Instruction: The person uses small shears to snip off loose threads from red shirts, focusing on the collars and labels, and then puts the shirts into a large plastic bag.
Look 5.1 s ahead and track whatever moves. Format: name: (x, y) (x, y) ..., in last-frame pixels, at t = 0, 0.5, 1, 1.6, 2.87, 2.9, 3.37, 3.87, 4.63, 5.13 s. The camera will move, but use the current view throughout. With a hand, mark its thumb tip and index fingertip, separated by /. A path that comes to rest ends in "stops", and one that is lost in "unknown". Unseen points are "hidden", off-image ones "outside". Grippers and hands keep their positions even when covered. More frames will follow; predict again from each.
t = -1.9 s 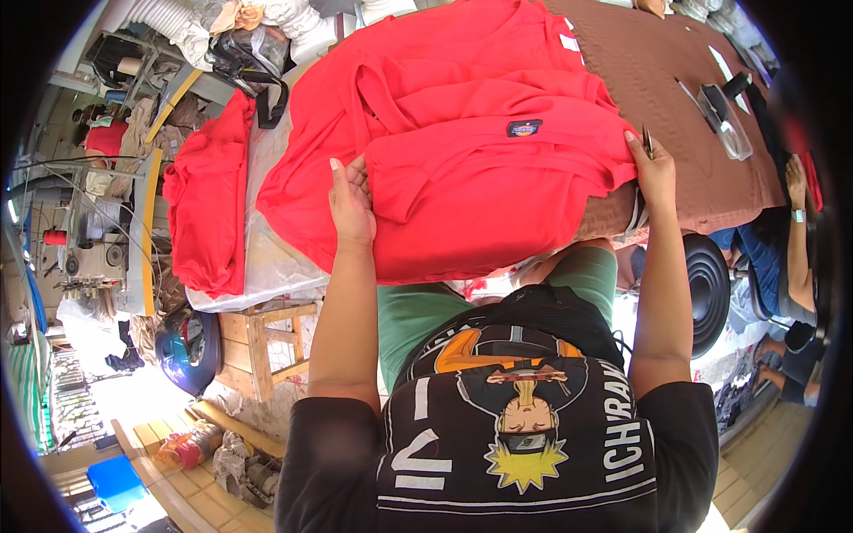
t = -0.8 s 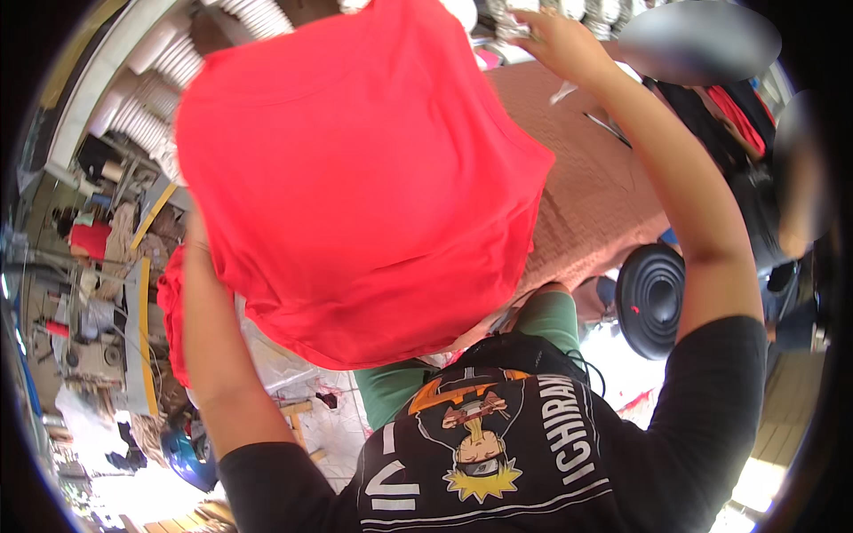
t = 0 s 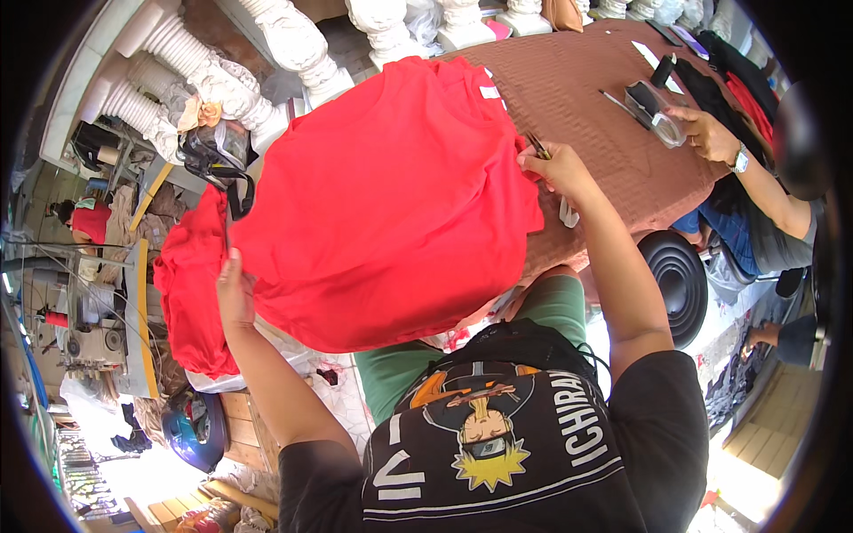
red shirt: (386, 227) (373, 226) (368, 221) (389, 182) (390, 191) (384, 195) (390, 182) (399, 182) (355, 219) (237, 260)
small yellow thread snips: (537, 145) (530, 148) (537, 158) outside (558, 178) (553, 181) (573, 170) (572, 205) hidden hidden
left hand: (233, 251)/(246, 243) (188, 217)/(195, 198) (190, 222)/(200, 209) (119, 175)/(127, 161) (373, 501)/(389, 490) (395, 421)/(404, 410) (343, 295)/(338, 268) (264, 305)/(261, 285) (210, 254)/(211, 250) (87, 364)/(85, 353)
right hand: (519, 157)/(524, 164) (508, 160)/(515, 164) (513, 160)/(518, 170) outside (548, 199)/(561, 201) (551, 203)/(565, 205) (552, 192)/(564, 197) (552, 212)/(556, 217) outside/(581, 18) outside

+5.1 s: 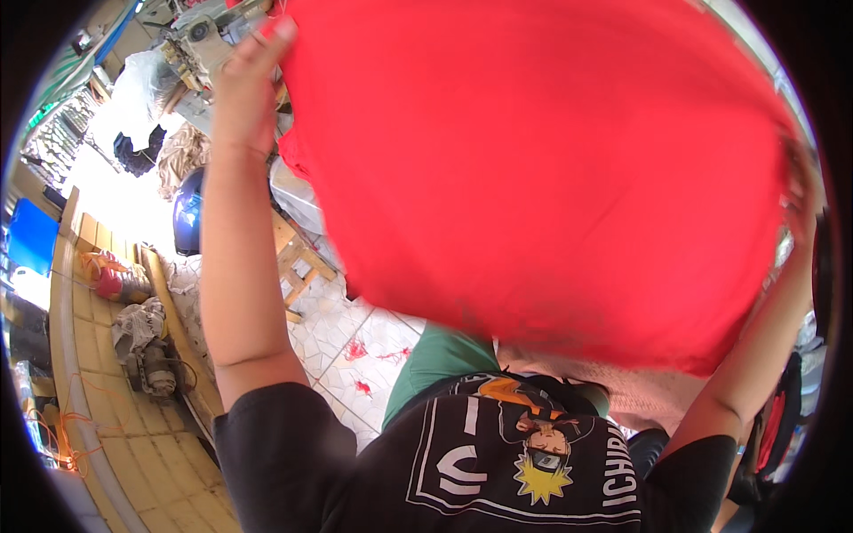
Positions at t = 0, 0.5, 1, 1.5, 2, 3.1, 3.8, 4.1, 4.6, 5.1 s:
red shirt: (533, 173) (360, 61) (371, 126) stops
small yellow thread snips: hidden (548, 1) (645, 153) (677, 286) (661, 291) (652, 295) (653, 312) (675, 290) (702, 301) (670, 328)
left hand: (289, 27)/(294, 20) (203, 113)/(190, 124) (371, 224)/(370, 217) (559, 278)/(564, 254) (564, 274)/(561, 244) (582, 264)/(584, 239) outside/(687, 527) (663, 530)/(678, 524) (631, 369)/(642, 363) (612, 354)/(630, 335)
right hand: (795, 132)/(781, 131) outside (647, 117)/(639, 109) (673, 291)/(666, 282) (654, 283)/(650, 277) (653, 300)/(655, 281) (653, 317)/(654, 295) (674, 292)/(671, 279) (698, 305)/(699, 297) (661, 325)/(665, 324)

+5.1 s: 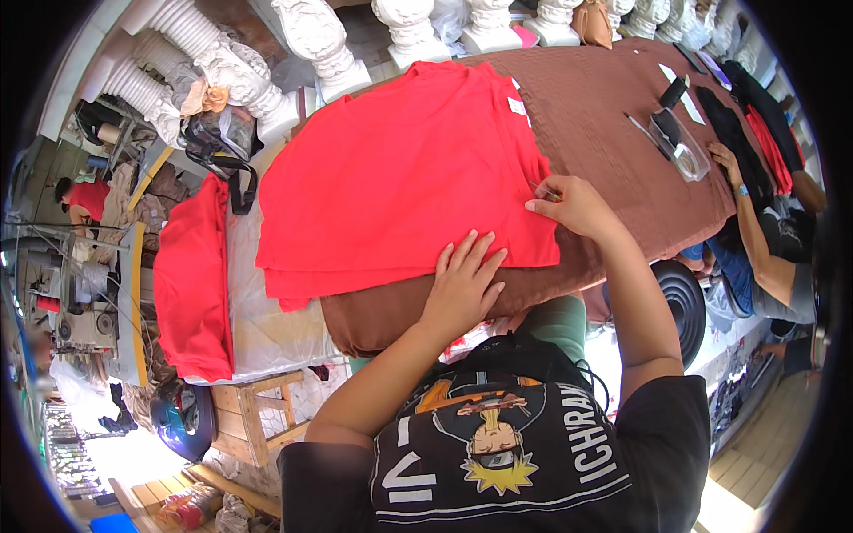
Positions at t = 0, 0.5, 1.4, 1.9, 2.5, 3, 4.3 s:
red shirt: (407, 180) (406, 173) (403, 168) (390, 176) (387, 191) (406, 176) (416, 221)
small yellow thread snips: (549, 196) (540, 206) (515, 230) (499, 245) (475, 126) (604, 116) (632, 124)
left hand: (499, 287)/(501, 252) (491, 205)/(504, 187) (466, 246)/(459, 234) (458, 263)/(450, 246) (481, 282)/(477, 260) (383, 200)/(373, 179) outside
right hand: (532, 206)/(542, 196) (531, 215)/(535, 201) (502, 243)/(505, 231) (491, 259)/(496, 245) (454, 134)/(447, 127) (584, 105)/(523, 82) (618, 124)/(609, 114)

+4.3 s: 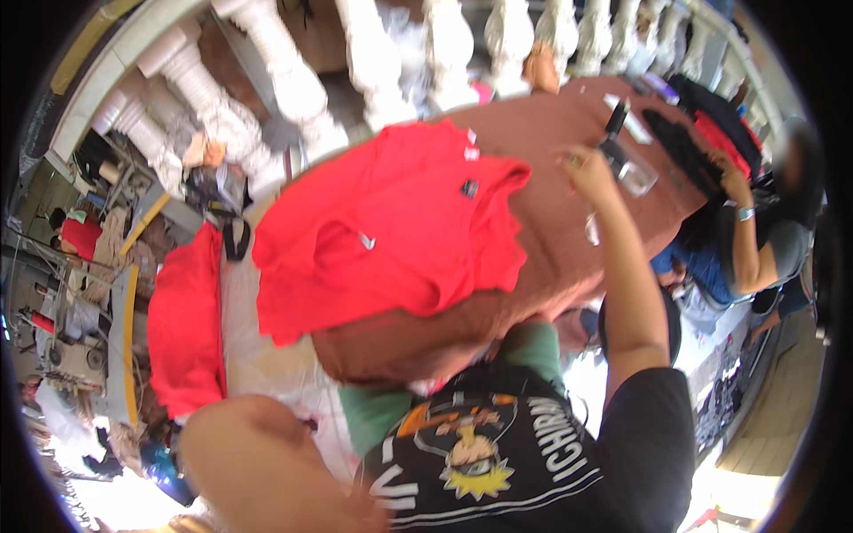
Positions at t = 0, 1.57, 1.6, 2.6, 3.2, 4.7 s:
red shirt: (393, 233) (396, 250) (397, 250) (404, 249) stops
small yellow thread snips: (573, 159) (490, 274) (490, 274) (497, 280) (505, 274) (519, 311)
left hand: outside (443, 293)/(444, 278) (444, 295)/(445, 280) (462, 302)/(457, 282) (459, 297)/(451, 277) (452, 299)/(441, 268)
right hand: (561, 160)/(553, 153) (469, 289)/(468, 280) (469, 290)/(468, 281) (471, 282)/(477, 279) (485, 289)/(490, 267) (488, 342)/(492, 333)

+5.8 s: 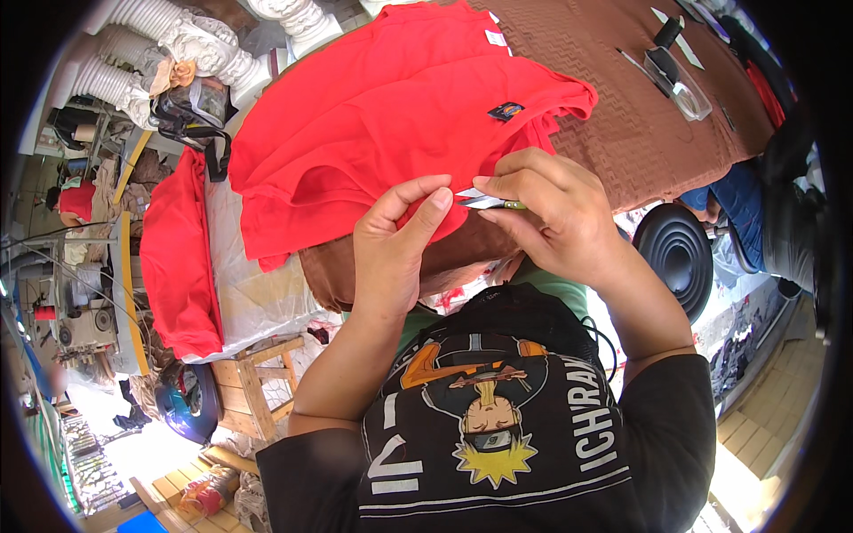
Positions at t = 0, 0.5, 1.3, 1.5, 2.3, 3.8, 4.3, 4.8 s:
red shirt: (396, 149) (398, 147) (396, 148) (400, 137) (407, 132) (422, 142) (409, 140) (451, 126)
small yellow thread snips: (496, 201) (500, 200) (537, 165) (615, 49) (541, 101) (540, 120) (537, 130) hidden
left hand: (441, 195)/(443, 177) (442, 194)/(443, 176) (425, 211)/(451, 144) (525, 308)/(548, 255) (335, 115)/(335, 99) (505, 226)/(507, 233) (343, 170)/(330, 150) (389, 231)/(383, 201)
right hand: (493, 214)/(493, 188) (499, 211)/(500, 184) (517, 171)/(513, 143) (595, 46)/(597, 32) (509, 105)/(494, 89) (515, 126)/(518, 123) (520, 141)/(522, 125) (752, 131)/(754, 116)

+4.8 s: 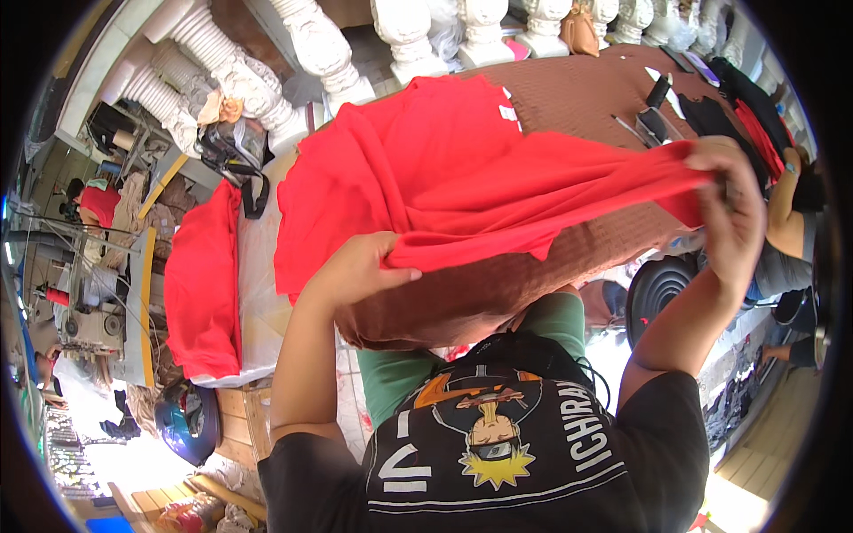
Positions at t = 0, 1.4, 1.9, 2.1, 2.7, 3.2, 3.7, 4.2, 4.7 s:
red shirt: (473, 193) (425, 185) (403, 140) (407, 113) (337, 34) (406, 197) (378, 200) (259, 302) (106, 296)
left hand: (416, 276)/(411, 251) (314, 245)/(319, 243) (163, 168)/(186, 151) (91, 182)/(118, 160) (118, 154)/(135, 140) (300, 299)/(302, 311) (260, 280)/(269, 280) (111, 363)/(108, 349) (117, 411)/(109, 407)
right hand: (697, 173)/(697, 160) (546, 240)/(565, 243) (599, 101)/(590, 90) (675, 58)/(653, 45) outside (576, 214)/(589, 223) (592, 129)/(598, 133) unknown

